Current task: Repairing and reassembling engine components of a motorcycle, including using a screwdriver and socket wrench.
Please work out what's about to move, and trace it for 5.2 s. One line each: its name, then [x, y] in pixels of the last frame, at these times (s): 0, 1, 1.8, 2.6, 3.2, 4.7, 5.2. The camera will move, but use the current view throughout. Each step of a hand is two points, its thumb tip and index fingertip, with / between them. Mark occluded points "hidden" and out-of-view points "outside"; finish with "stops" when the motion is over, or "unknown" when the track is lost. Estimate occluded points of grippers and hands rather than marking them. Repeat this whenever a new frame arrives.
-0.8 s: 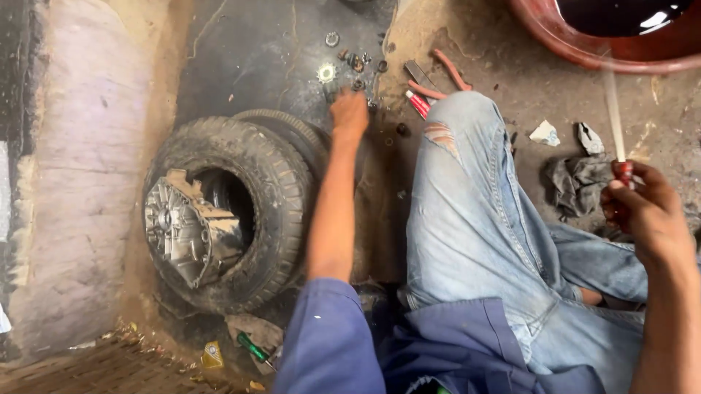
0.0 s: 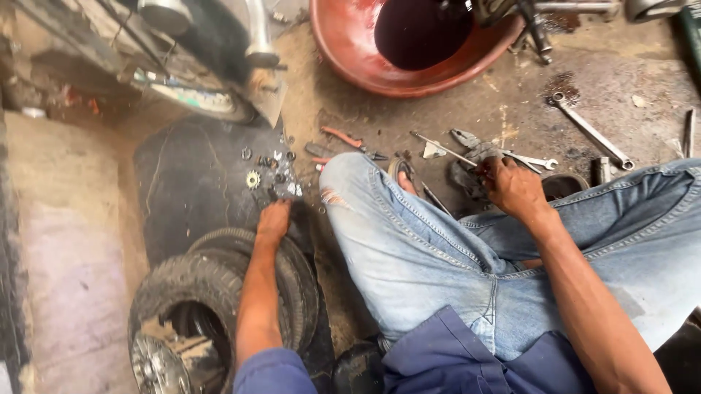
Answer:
bunch of dark bolts: hidden hidden [360, 93] [397, 70] [385, 59] [417, 82] [406, 71]
single long bolt: hidden hidden [409, 130] [436, 15] [439, 13] hidden hidden
left hand: [283, 207]/[286, 202] [296, 140]/[299, 143] [358, 111]/[362, 109] [395, 45]/[401, 45] [362, 36]/[396, 34] [421, 62]/[440, 56] [412, 47]/[428, 38]
right hand: [489, 182]/[494, 163] [410, 182]/[404, 170] [409, 141]/[412, 114] [442, 25]/[444, 17] [443, 24]/[445, 15] [447, 68]/[442, 55] outside

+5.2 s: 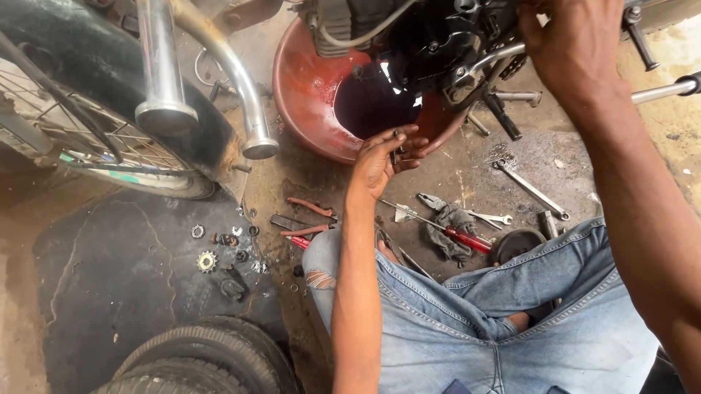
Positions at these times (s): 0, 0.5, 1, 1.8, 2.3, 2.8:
bunch of dark bolts: [395, 154] [396, 156] [396, 148] [419, 192] [428, 177] [435, 177]
left hand: [401, 134]/[414, 126] [403, 135]/[415, 127] [400, 142]/[416, 130] [427, 181]/[436, 173] [424, 164]/[438, 159] [429, 167]/[450, 154]
right hand: [534, 11]/[531, 8] [527, 18]/[522, 19] [472, 61]/[485, 55] [493, 138]/[495, 141] unknown

